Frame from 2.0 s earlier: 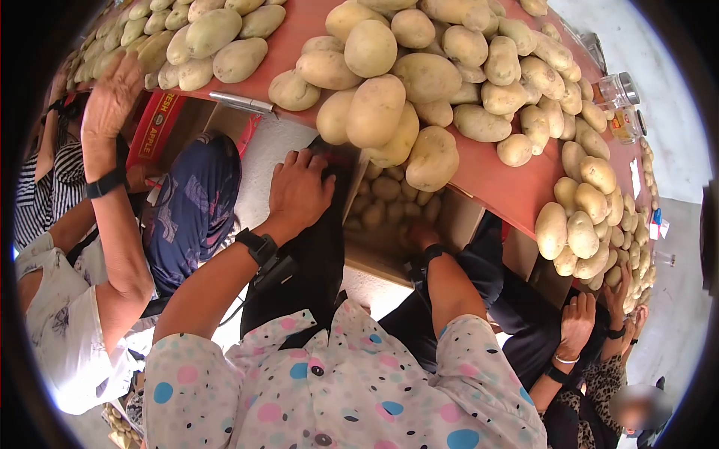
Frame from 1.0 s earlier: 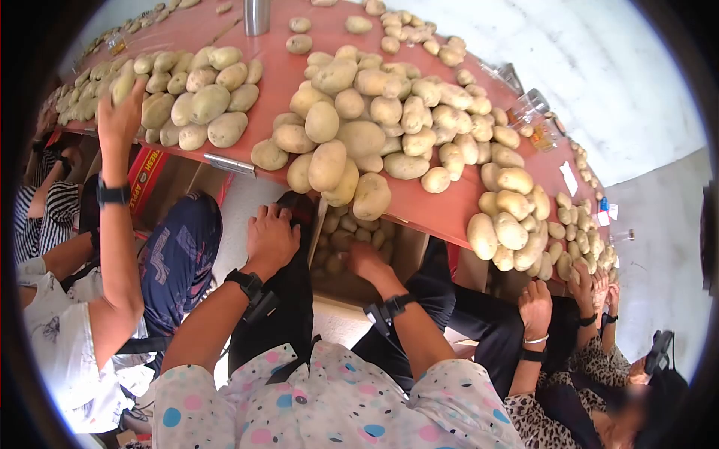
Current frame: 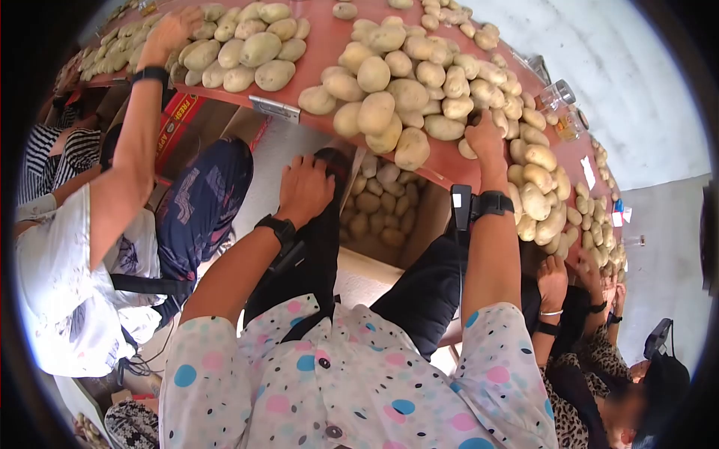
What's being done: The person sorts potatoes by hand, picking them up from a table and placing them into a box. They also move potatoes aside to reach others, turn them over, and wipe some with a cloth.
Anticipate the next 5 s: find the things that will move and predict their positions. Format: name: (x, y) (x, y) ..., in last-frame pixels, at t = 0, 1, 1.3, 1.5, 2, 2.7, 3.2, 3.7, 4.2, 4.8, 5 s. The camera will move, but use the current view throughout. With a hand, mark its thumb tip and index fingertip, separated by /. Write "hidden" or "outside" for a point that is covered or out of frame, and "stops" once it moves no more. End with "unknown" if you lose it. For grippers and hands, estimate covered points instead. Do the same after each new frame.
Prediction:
small round potato: (467, 148) (422, 228) (395, 236) (398, 217) hidden hidden hidden hidden hidden hidden hidden
small oval potato: (466, 146) (413, 192) hidden hidden hidden hidden hidden hidden hidden hidden hidden
large blemished potato: (412, 148) (412, 148) (412, 148) (412, 148) (412, 148) (412, 148) (412, 148) (412, 148) (411, 150) (396, 223) (394, 239)
right hand: (469, 128)/(479, 108) (430, 205)/(431, 191) (389, 215)/(384, 212) (400, 201)/(393, 204) (383, 243)/(383, 237) (368, 236)/(361, 225) (374, 239)/(371, 231) (378, 227)/(378, 220) (410, 161)/(433, 133) (398, 217)/(398, 205) (390, 235)/(393, 228)

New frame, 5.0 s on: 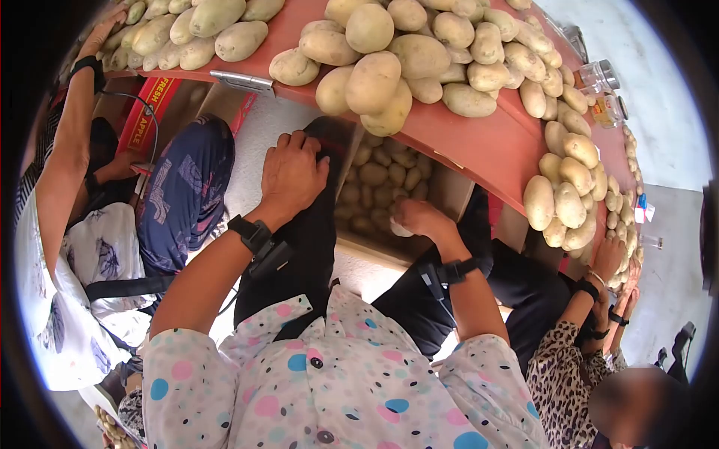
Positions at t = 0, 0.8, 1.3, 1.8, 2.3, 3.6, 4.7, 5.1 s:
knobbly tan potato: (489, 75) (489, 75) (489, 75) (489, 75) (489, 75) (489, 75) (492, 83) (444, 229)
pale oblong potato: (486, 44) (486, 44) (486, 44) (486, 44) (486, 44) (486, 44) (517, 61) (448, 195)
right hand: (396, 220)/(400, 212) (392, 233)/(389, 217) (401, 236)/(406, 220) (370, 231)/(372, 213) (346, 120)/(362, 64) (403, 185)/(391, 179) (506, 73)/(532, 48) (472, 210)/(441, 195)

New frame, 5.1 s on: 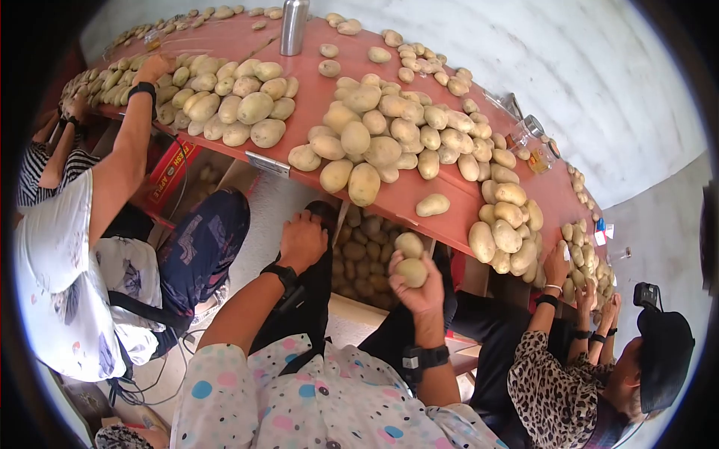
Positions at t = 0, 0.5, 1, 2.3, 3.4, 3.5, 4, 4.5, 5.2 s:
knobbly tan potato: (410, 272) (393, 250) hidden hidden hidden hidden hidden hidden hidden
long greyish potato: (433, 205) (433, 205) (433, 205) (385, 274) hidden hidden hidden hidden hidden
large broad brownish potato: (382, 152) (382, 152) (382, 152) (382, 152) (382, 152) (382, 152) (386, 147) (400, 182) (405, 262)
round pale potato: (355, 138) (355, 138) (355, 138) (355, 138) (355, 138) (355, 138) (353, 137) (432, 168) (414, 241)
right hand: (427, 251)/(403, 244) (407, 244)/(396, 237) (415, 253)/(399, 244) (401, 265)/(387, 261) (387, 201)/(393, 187) (376, 187)/(384, 159) (358, 160)/(354, 126) (414, 182)/(432, 158) (421, 253)/(406, 247)

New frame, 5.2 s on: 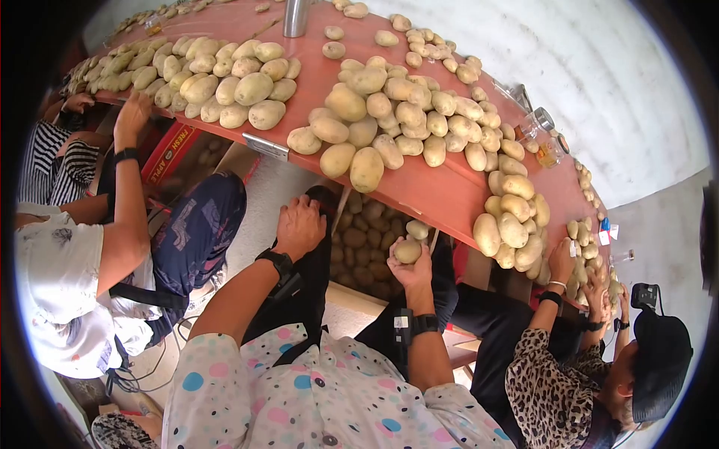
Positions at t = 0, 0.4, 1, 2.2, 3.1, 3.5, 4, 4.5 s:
large broad brownish potato: (407, 251) (384, 262) hidden hidden hidden hidden hidden hidden
small pale potato: hidden hidden hidden hidden (461, 116) (386, 257) hidden hidden
left hand: (323, 219)/(314, 211) (323, 219)/(314, 211) (322, 218)/(313, 209) (322, 220)/(313, 210) (320, 220)/(313, 211) (321, 220)/(313, 211) (320, 219)/(318, 208) outside
right hand: (423, 242)/(408, 236) (400, 256)/(380, 253) (403, 249)/(395, 246) (418, 189)/(415, 183) (456, 118)/(471, 106) (398, 244)/(385, 249) (380, 273)/(371, 272) (399, 305)/(389, 300)

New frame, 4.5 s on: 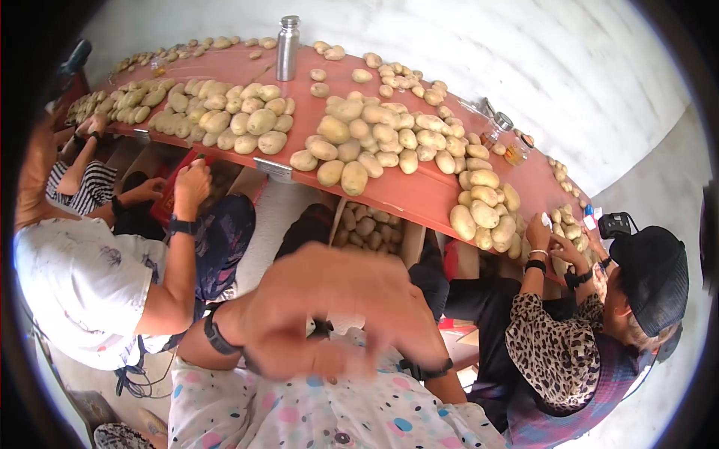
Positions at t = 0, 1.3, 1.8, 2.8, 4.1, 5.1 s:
right hand: (393, 286)/(384, 285) (380, 302)/(374, 301) (363, 309)/(360, 303) (332, 254)/(332, 252) (357, 278)/(358, 274) (341, 279)/(339, 277)

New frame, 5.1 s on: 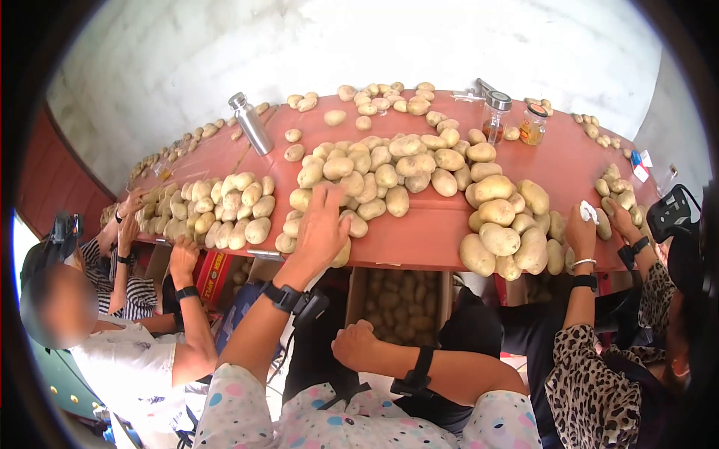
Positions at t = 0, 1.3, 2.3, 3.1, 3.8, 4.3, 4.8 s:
tan oval potato: (338, 167) (314, 219) (367, 304) (370, 312) hidden hidden hidden
plump pale potato: hidden (351, 216) (440, 245) (440, 245) (440, 245) (440, 239) (407, 302)
left hand: (349, 216)/(345, 187) (313, 222)/(324, 202) (367, 300)/(373, 298) (370, 304)/(371, 304) (428, 273)/(430, 255) (442, 247)/(438, 226) (407, 299)/(409, 300)
right hand: (349, 350)/(349, 347) (350, 342)/(348, 336) (397, 278)/(404, 271) (420, 211)/(411, 215) (491, 192)/(472, 201) (476, 193)/(459, 205) (450, 204)/(442, 217)

